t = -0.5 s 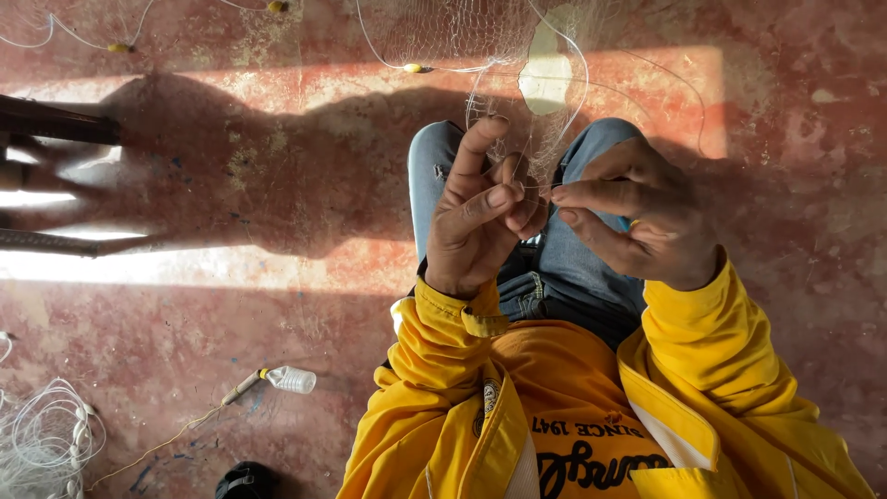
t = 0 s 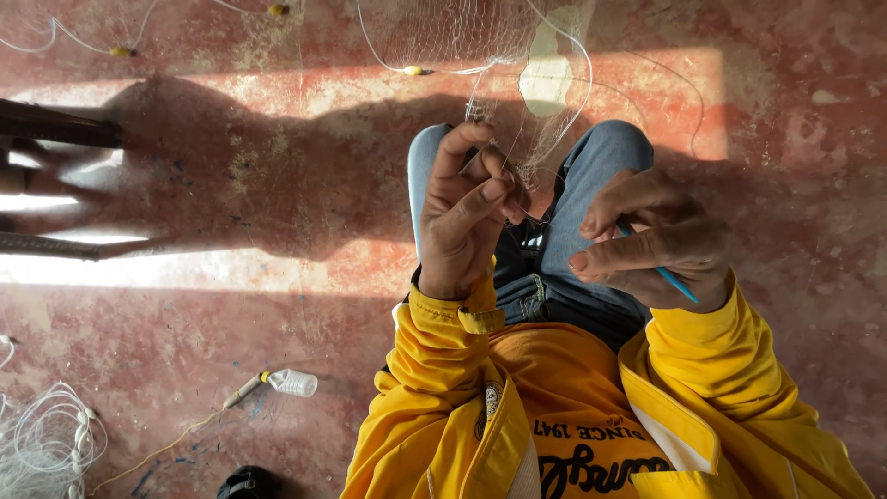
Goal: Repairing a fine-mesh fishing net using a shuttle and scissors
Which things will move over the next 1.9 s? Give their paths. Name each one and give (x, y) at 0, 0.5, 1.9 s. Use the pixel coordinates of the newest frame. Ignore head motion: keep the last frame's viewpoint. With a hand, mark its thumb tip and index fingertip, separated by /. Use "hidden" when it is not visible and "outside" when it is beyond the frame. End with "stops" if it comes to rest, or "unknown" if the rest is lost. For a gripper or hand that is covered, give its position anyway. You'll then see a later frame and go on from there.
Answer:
blue netting shuttle: (668, 276) (693, 231) hidden
left hand: (499, 186)/(489, 131) (489, 181)/(469, 127) (529, 202)/(503, 139)
right hand: (579, 271)/(582, 260) (592, 254)/(623, 212) (558, 176)/(570, 178)

